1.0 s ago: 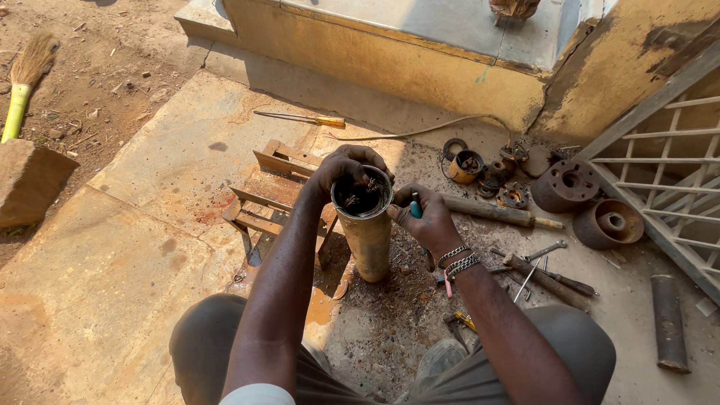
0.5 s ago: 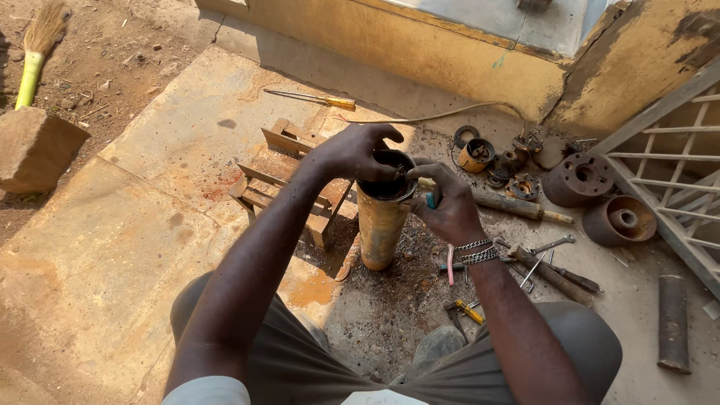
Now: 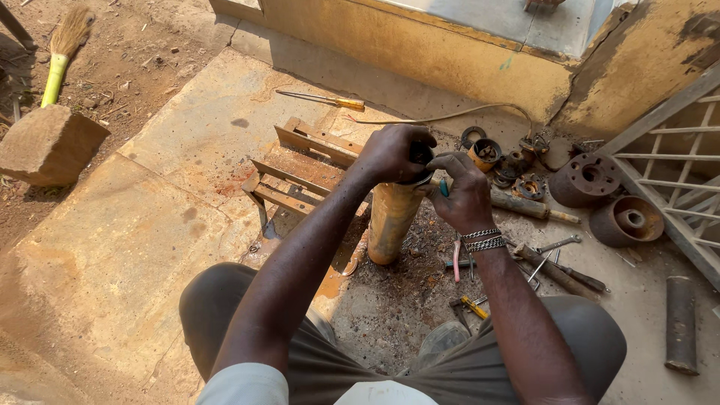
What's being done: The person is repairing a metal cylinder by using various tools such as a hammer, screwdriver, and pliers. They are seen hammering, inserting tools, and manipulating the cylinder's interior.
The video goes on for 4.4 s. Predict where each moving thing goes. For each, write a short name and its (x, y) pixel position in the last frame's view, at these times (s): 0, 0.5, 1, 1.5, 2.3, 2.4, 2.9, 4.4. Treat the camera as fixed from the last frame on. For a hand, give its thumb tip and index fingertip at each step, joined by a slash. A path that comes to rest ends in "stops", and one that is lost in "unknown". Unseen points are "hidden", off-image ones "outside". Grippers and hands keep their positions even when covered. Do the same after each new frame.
yellow metal cylinder: (393, 216) (388, 207) (388, 211) (388, 207) (391, 201) (388, 200) (381, 202) (376, 201)
teal-handled cutting pliers: (443, 188) (422, 189) (424, 188) (495, 175) (486, 186) (484, 179) (427, 137) (429, 131)
left hand: (430, 171)/(431, 145) (409, 151)/(410, 134) (396, 146)/(402, 137) (397, 172)/(398, 162) (397, 167)/(394, 163) (395, 163)/(393, 159) (388, 169)/(390, 164) (384, 150)/(391, 135)
right hand: (417, 185)/(431, 164) (400, 184)/(424, 168) (395, 190)/(422, 166) (547, 134)/(536, 138) (496, 164)/(494, 146) (501, 161)/(498, 134) (437, 155)/(453, 113) (400, 152)/(424, 111)

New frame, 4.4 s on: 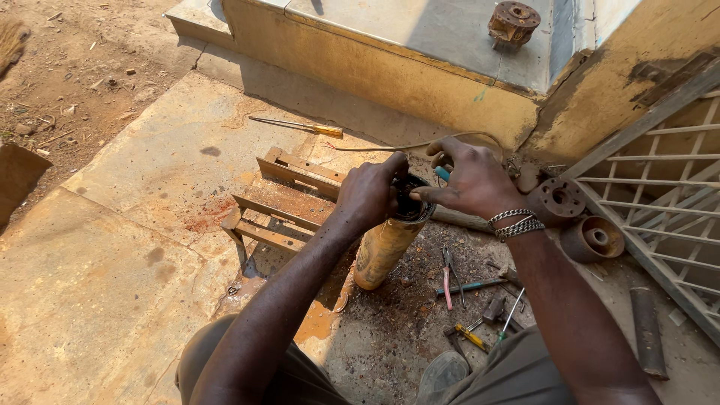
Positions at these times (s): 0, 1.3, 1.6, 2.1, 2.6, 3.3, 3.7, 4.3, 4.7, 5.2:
teal-handled cutting pliers: (442, 173) (456, 202) (509, 201) (446, 183) (426, 184) (491, 184) (427, 184) (421, 186) stops
left hand: (392, 190)/(400, 174) (397, 216)/(391, 194) (397, 214)/(391, 194) (394, 210)/(395, 204) (395, 211)/(395, 199) (397, 210)/(391, 198) (400, 196)/(403, 176) (391, 189)/(402, 187) (399, 215)/(407, 203) (403, 221)/(406, 202)
right hand: (416, 194)/(435, 152) (436, 190)/(440, 178) (525, 162)/(535, 169) (453, 196)/(482, 128) (440, 191)/(445, 127) (507, 149)/(498, 155) (410, 220)/(423, 176) (417, 198)/(411, 178) (415, 193)/(412, 181) (416, 194)/(403, 175)

